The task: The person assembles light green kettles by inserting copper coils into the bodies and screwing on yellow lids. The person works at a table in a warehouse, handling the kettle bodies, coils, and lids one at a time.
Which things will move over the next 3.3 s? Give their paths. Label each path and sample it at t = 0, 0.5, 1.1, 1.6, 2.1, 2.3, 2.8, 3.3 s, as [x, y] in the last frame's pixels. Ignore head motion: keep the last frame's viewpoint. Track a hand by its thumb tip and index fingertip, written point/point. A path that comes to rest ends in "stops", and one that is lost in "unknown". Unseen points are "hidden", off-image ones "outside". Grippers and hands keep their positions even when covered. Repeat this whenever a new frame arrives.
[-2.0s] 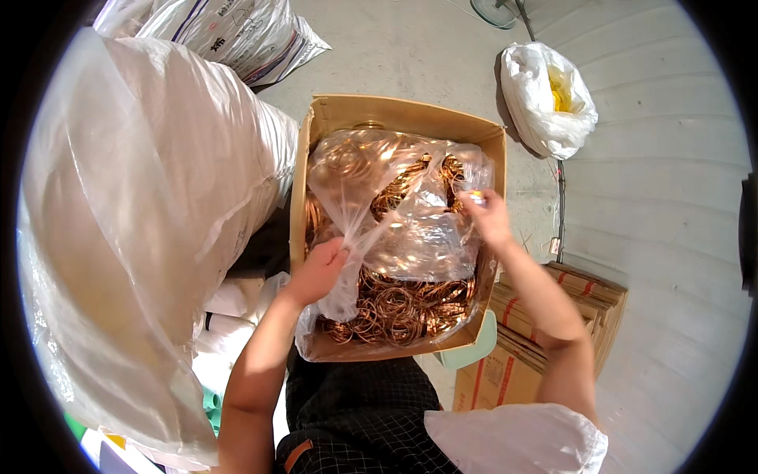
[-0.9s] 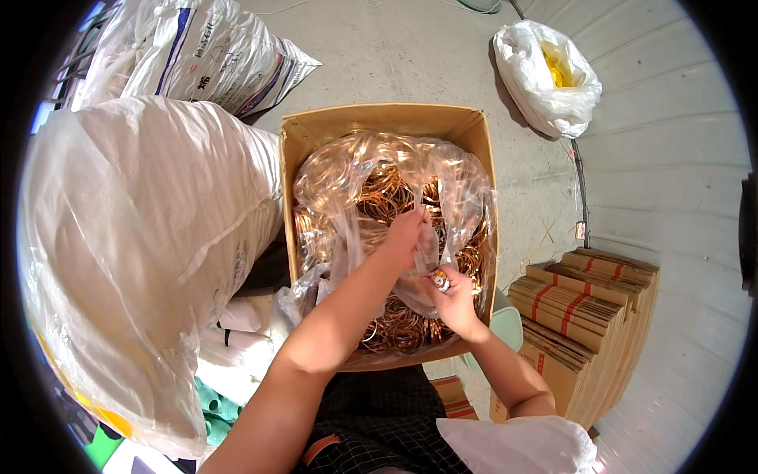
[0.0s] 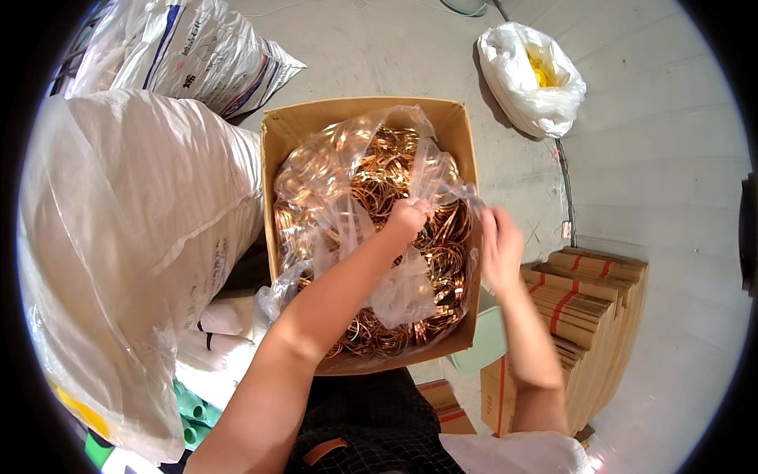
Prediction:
clear plastic liner sheet: [379, 237] [352, 245] [344, 254] [326, 236] [320, 250] [298, 273] [278, 344] [279, 374]
small utility knife: hidden hidden [435, 274] [359, 249] [361, 151] [382, 136] [397, 111] [374, 196]
left hand: [427, 198]/[434, 213] [423, 246]/[423, 263] [346, 295]/[346, 300] [353, 202]/[339, 209] [311, 221]/[312, 221] [266, 250]/[266, 256] [254, 383]/[255, 389] [264, 443]/[266, 444]
right hand: [479, 220]/[477, 224] [456, 225]/[465, 223] [414, 276]/[429, 274] [339, 251]/[341, 254] [345, 158]/[348, 157] [364, 147]/[368, 143] [379, 119]/[385, 120] [354, 198]/[360, 205]

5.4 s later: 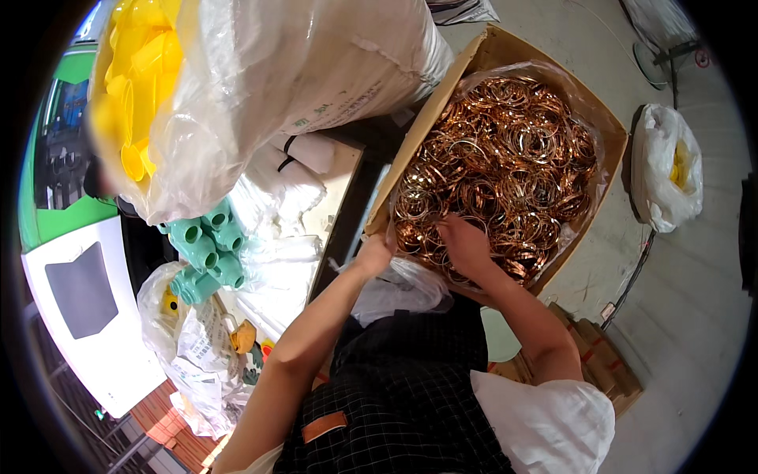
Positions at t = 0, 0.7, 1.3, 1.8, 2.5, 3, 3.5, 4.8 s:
clear plastic liner sheet: [397, 290] [379, 277] [368, 289] [366, 273] [396, 308] [387, 325] [381, 330] [474, 301]
small utility knife: hidden hidden [418, 268] [438, 277] [477, 318] [497, 343] [518, 340] hidden
left hand: [392, 244]/[393, 245] [394, 283]/[393, 283] [403, 317]/[403, 316] [413, 285]/[410, 265] [440, 359]/[453, 353] [420, 390]/[450, 386] [426, 358]/[426, 362] [478, 308]/[490, 303]
right hand: [442, 227]/[448, 228] [403, 245]/[414, 243] [418, 274]/[414, 262] [430, 286]/[431, 277] [466, 322]/[470, 302] [482, 338]/[483, 340] [507, 331]/[503, 329] [431, 290]/[440, 277]

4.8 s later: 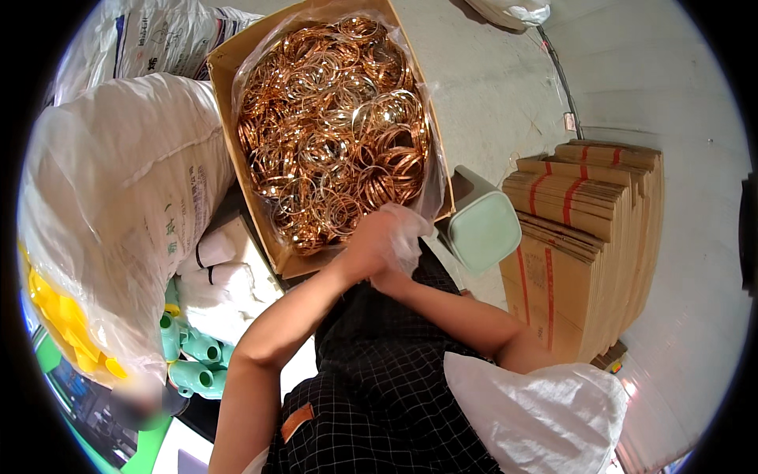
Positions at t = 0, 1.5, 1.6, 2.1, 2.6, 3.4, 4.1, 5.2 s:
clear plastic liner sheet: [400, 237] [304, 285] [294, 290] [295, 351] [307, 367] [335, 417] [430, 395] [403, 426]
small utility knife: hidden hidden hidden [370, 251] [362, 269] [351, 293] [330, 359] hidden
left hand: [403, 240]/[410, 226] [287, 271]/[281, 255] [266, 300]/[256, 282] [252, 394]/[246, 383] [321, 368]/[306, 359] outside [445, 422]/[455, 420] [387, 401]/[385, 400]
right hand: [363, 261]/[359, 245] [424, 187]/[435, 190] [402, 195]/[414, 193] [362, 261]/[366, 248] [337, 232]/[342, 225] [351, 299]/[349, 298] [334, 361]/[333, 356] [364, 323]/[358, 316]

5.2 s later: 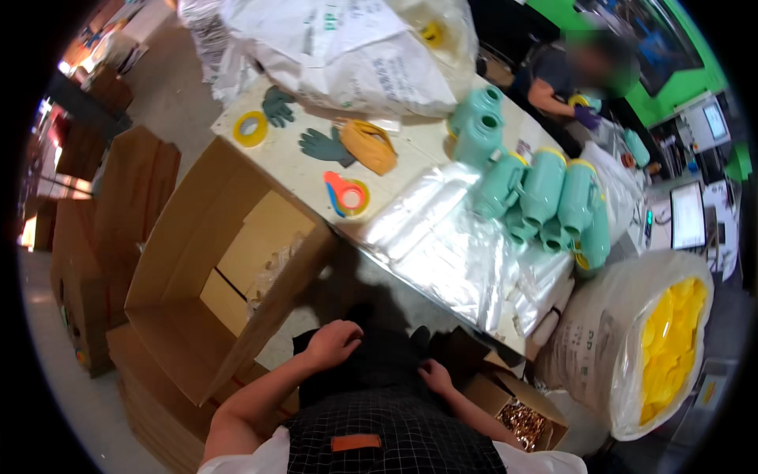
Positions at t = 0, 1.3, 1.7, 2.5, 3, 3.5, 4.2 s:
cardboard box of copper rings: [519, 415] [519, 415] [519, 415] [519, 415] [519, 415] [519, 415] [490, 431]
large empty cardboard box: [225, 270] hidden hidden [275, 349] [306, 309] [430, 411] [430, 411]
left hand: [357, 343]/[357, 337] [342, 333]/[339, 331] [368, 318]/[367, 315] [235, 322]/[220, 308] [260, 357]/[248, 338] [344, 310]/[345, 297] [429, 376]/[448, 368]
right hand: [417, 368]/[421, 363] [400, 399]/[428, 394] [421, 357]/[448, 357] [341, 314]/[345, 301] [293, 302]/[292, 300] [378, 346]/[388, 337] [451, 473]/outside

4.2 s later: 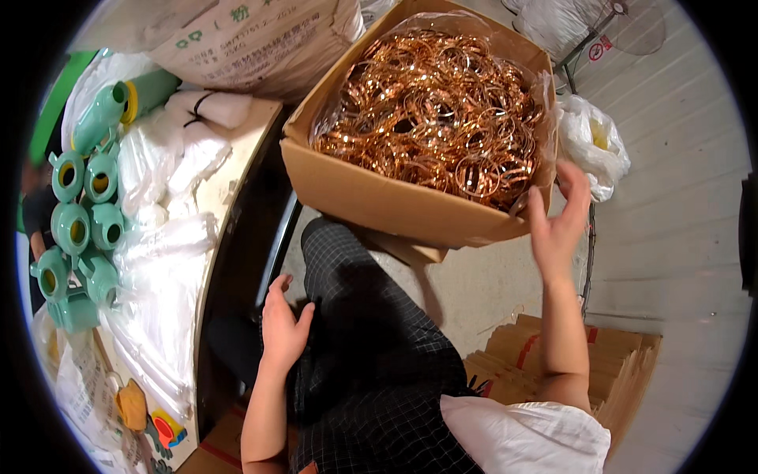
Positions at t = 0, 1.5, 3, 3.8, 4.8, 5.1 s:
cardboard box of copper rings: [424, 124] [433, 134] hidden [406, 132] stops
large empty cardboard box: [225, 448] [225, 448] outside outside outside outside
light green kettle with yellow base: hidden hidden [51, 298] [51, 298] [249, 385] [251, 382]
left hand: [309, 307]/[284, 276] [291, 144]/[283, 130] outside outside [166, 379]/[163, 353] [171, 362]/[175, 328]
right hand: [533, 192]/[557, 166] [543, 196]/[545, 181] outside [291, 451]/[273, 441] [174, 329]/[175, 323] [352, 221]/[350, 185]

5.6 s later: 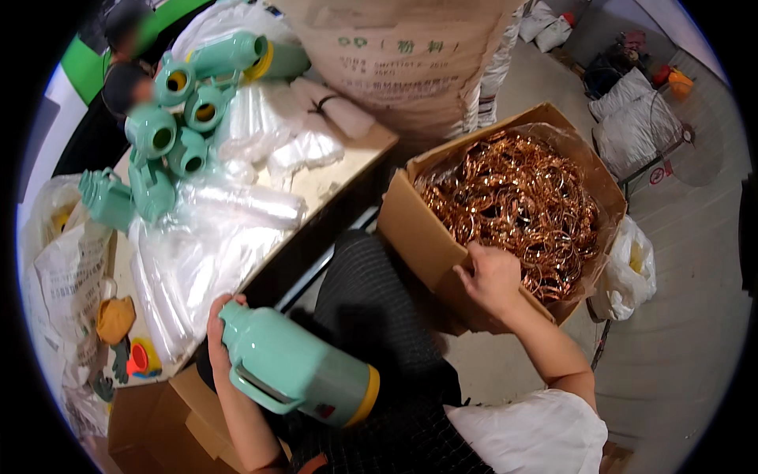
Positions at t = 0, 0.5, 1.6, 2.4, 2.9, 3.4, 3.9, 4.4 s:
cardboard box of copper rings: [506, 219] [506, 196] [495, 197] [496, 175] [496, 183] [488, 190] stops
light green kettle with yellow base: [298, 365] [301, 362] [290, 336] [315, 314] [315, 314] [271, 337] [214, 360] [259, 365]
left hand: [215, 319]/[229, 298] [220, 318]/[235, 299] [246, 281]/[242, 276] [439, 225]/[415, 204] [249, 238]/[227, 212] [241, 305]/[231, 306] [204, 325]/[189, 303] [225, 338]/[224, 316]
right hand: [458, 270]/[472, 263] [437, 234]/[447, 223] [567, 242]/[580, 238] [567, 216]/[570, 201] [576, 198]/[578, 192] [474, 184]/[480, 178] [493, 157]/[499, 156] [449, 122]/[454, 124]

